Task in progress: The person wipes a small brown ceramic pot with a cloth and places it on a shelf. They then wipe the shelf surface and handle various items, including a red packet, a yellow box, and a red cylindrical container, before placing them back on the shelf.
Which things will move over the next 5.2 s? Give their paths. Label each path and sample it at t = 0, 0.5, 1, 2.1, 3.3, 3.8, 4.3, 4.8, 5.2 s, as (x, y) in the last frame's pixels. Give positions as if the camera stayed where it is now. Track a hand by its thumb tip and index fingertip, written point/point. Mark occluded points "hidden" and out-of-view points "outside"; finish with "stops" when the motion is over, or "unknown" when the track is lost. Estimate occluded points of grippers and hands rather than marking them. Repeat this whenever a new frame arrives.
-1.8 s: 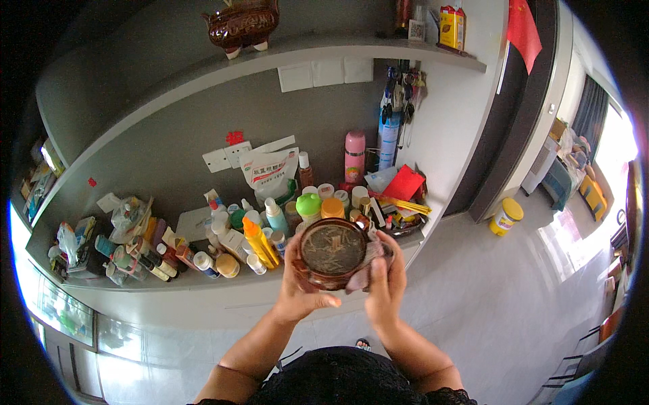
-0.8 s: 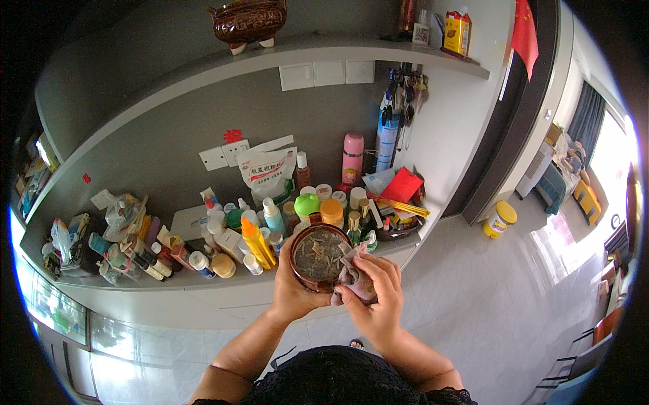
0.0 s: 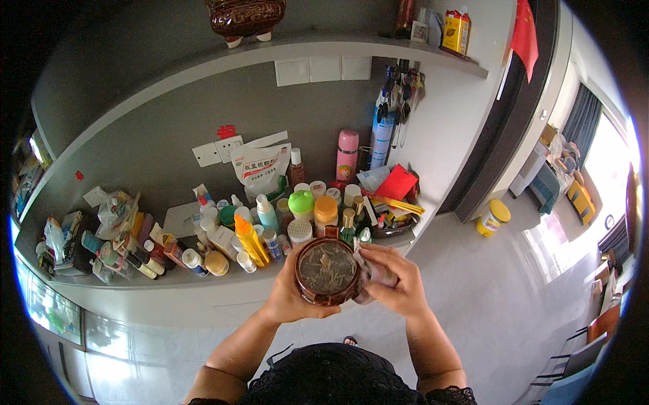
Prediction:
brown ceramic incense pot: (327, 270) (310, 249) (313, 242) (329, 270) (291, 207) (290, 220) (382, 17) outside (355, 10)
pinkish-grey cloth: (372, 273) (357, 294) (332, 296) (370, 249) (331, 240) (335, 265) (493, 86) (430, 22) (415, 30)
left hand: (336, 310)/(313, 242) (323, 287)/(299, 227) (329, 269)/(291, 220) (327, 311)/(310, 243) (272, 224)/(298, 186) (285, 246)/(301, 193) (385, 2)/outside outside outside/(348, 2)
right hand: (367, 284)/(364, 252) (346, 301)/(358, 267) (336, 312)/(329, 283) (362, 248)/(359, 232) (331, 237)/(337, 210) (322, 272)/(344, 232) (470, 54)/(455, 17) outside (389, 14)/(389, 16)

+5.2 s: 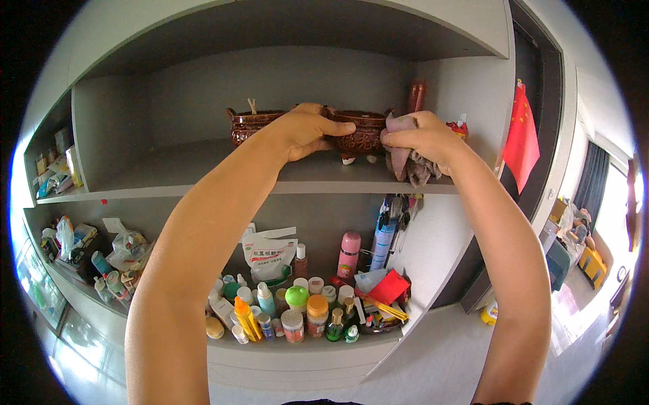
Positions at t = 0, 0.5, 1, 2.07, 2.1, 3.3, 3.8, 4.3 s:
brown ceramic incense pot: (358, 133) (358, 133) (358, 132) (358, 132) (358, 132) (349, 132) (319, 129) (259, 128)
brown ceramic pot with incense sticks: (250, 127) (250, 127) (250, 127) (250, 127) (250, 127) (263, 133) (243, 133) (202, 135)
pinkish-grey cloth: (409, 154) (451, 131) (426, 162) (419, 161) (416, 160) (404, 158) (374, 159) (313, 151)
left hand: (353, 126)/(353, 122) (348, 136)/(314, 119) (346, 175)/(336, 162) (321, 144)/(295, 94) (306, 133)/(277, 87) (277, 146)/(236, 120) (259, 145)/(223, 123) (208, 146)/(188, 129)
right hand: (385, 140)/(388, 139) (427, 112)/(437, 102) (418, 168)/(413, 153) (401, 156)/(403, 132) (402, 155)/(403, 133) (375, 144)/(388, 135) (341, 144)/(352, 139) (276, 145)/(292, 137)

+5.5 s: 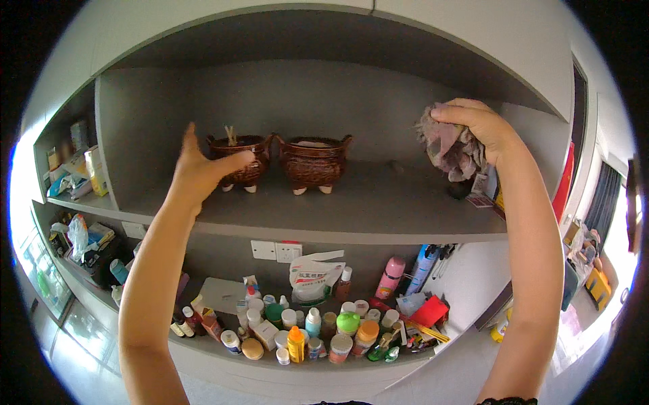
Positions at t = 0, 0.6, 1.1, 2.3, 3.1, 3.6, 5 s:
pinkish-grey cloth: (451, 145) (446, 152) (454, 143) (463, 142) (474, 147) (466, 147) (458, 154)
grey lighter: (396, 166) hidden hidden hidden (403, 188) (407, 143) (405, 180)
black fabric strip: (459, 188) (459, 188) (459, 188) (465, 188) (435, 188) (433, 179) (402, 197)
left hand: (245, 157)/(200, 128) (404, 166)/(399, 165) (395, 173)/(386, 164) (449, 198)/(440, 185) (411, 197)/(399, 188) (435, 163)/(422, 160) (411, 204)/(401, 187)
right hand: (437, 112)/(432, 117) (436, 133)/(434, 125) (452, 127)/(448, 119) (464, 124)/(460, 119) (471, 126)/(467, 121) (465, 127)/(463, 121) (456, 135)/(452, 133)

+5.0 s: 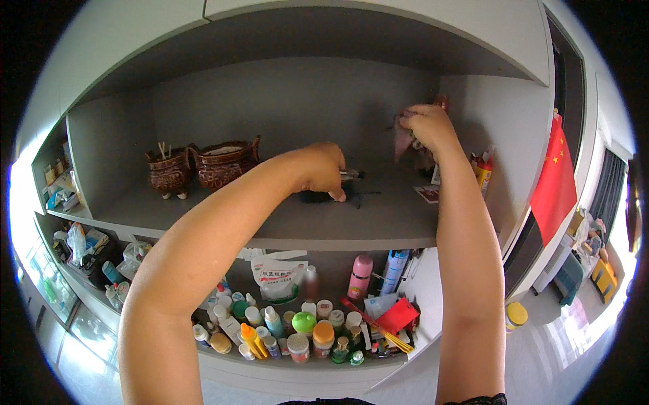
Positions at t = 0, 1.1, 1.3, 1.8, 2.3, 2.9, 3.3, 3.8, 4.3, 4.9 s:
pinkish-grey cloth: (409, 140) (386, 160) (371, 169) (346, 170) (332, 157) (337, 160) (371, 148) (346, 152) (400, 154) (391, 137)
grey lighter: (350, 174) (341, 176) (326, 181) (325, 179) (326, 177) (309, 142) (293, 131) (298, 130) (308, 137) (297, 152)
black fabric strip: (324, 194) (345, 192) (329, 195) (328, 196) (324, 198) (318, 153) (302, 142) (307, 144) (316, 150) (299, 165)
left hand: (341, 201)/(333, 183) (335, 197)/(329, 179) (318, 200)/(315, 182) (317, 197)/(313, 179) (311, 195)/(310, 177) (303, 158)/(299, 139) (289, 146)/(284, 131) (295, 147)/(289, 129) (301, 155)/(298, 136) (284, 167)/(285, 145)
right hand: (403, 119)/(401, 117) (389, 175)/(384, 168) (367, 166)/(355, 157) (344, 173)/(334, 165) (331, 165)/(324, 160) (320, 163)/(314, 154) (360, 141)/(360, 131) (347, 156)/(338, 147) (396, 156)/(379, 152) (390, 141)/(375, 130)

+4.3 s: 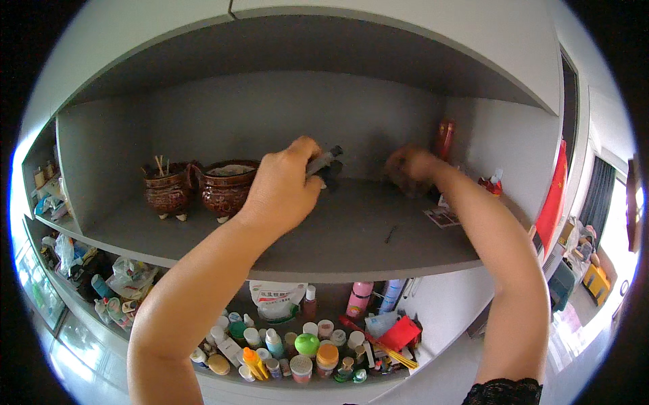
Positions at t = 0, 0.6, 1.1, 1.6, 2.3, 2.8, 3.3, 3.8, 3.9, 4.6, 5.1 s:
pinkish-grey cloth: (406, 175) (398, 158) (383, 175) (381, 174) (390, 175) (357, 197) (327, 214) (343, 204) (368, 198) (353, 259) (319, 224)
grey lighter: (322, 160) (311, 175) (302, 168) (297, 164) (292, 147) (269, 137) (230, 300) (298, 302) (302, 292) hidden hidden
black fabric strip: (332, 174) (314, 191) (310, 182) (304, 178) (303, 157) (287, 146) (263, 317) (322, 310) (328, 298) (353, 274) (322, 277)
thin black stick: (390, 234) (390, 234) (390, 234) (390, 234) (390, 234) (390, 234) (390, 234) (390, 234) (390, 234) (348, 269) (319, 290)
left hand: (315, 179)/(312, 158) (297, 191)/(299, 168) (292, 183)/(293, 161) (286, 181)/(288, 157) (285, 165)/(283, 144) (265, 152)/(261, 135) (257, 325)/(253, 298) (321, 312)/(330, 306) (328, 299)/(333, 295) (346, 263)/(352, 256) (313, 269)/(321, 267)
right hand: (402, 178)/(384, 173) (398, 163)/(381, 151) (391, 167)/(366, 165) (383, 171)/(368, 165) (390, 162)/(380, 151) (347, 171)/(346, 165) (322, 207)/(301, 203) (348, 193)/(319, 190) (370, 195)/(349, 189) (364, 260)/(337, 252) (321, 222)/(292, 221)

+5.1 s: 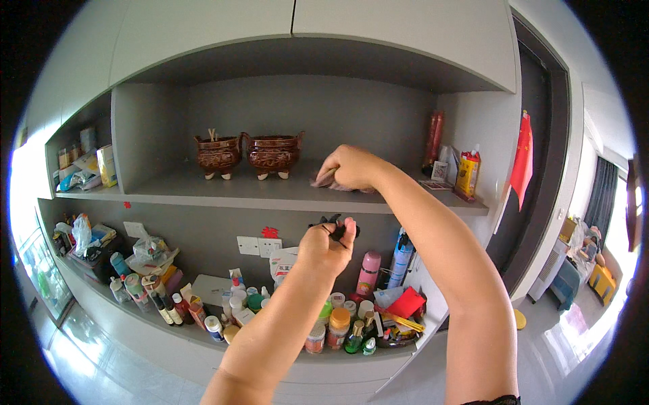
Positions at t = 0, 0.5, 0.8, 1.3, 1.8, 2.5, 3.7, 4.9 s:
pinkish-grey cloth: (337, 181) (379, 210) (395, 196) (414, 224) (393, 178) (490, 265) (488, 233) (488, 226)
grey lighter: hidden (321, 225) (343, 232) (313, 242) (297, 227) (385, 233) hidden hidden
black fabric strip: (338, 229) (336, 235) (371, 242) (341, 255) (326, 246) (397, 254) (421, 260) (411, 269)
thin black stick: (336, 237) (321, 240) (323, 250) (327, 266) (314, 262) hidden hidden hidden
flat dark red packet: (463, 195) (463, 195) (463, 195) (463, 195) (463, 195) (463, 195) (465, 192) (409, 249)
left hand: (331, 221)/(337, 221) (323, 228)/(328, 227) (363, 237)/(365, 236) (333, 252)/(333, 242) (313, 242)/(318, 226) (393, 251)/(405, 243) (426, 248)/(425, 254) (410, 244)/(417, 252)
right hand: (338, 179)/(316, 179) (389, 192)/(364, 189) (380, 199)/(381, 177) (421, 222)/(415, 201) (395, 169)/(394, 150) (484, 241)/(482, 237) (478, 196)/(484, 200) (468, 207)/(470, 205)

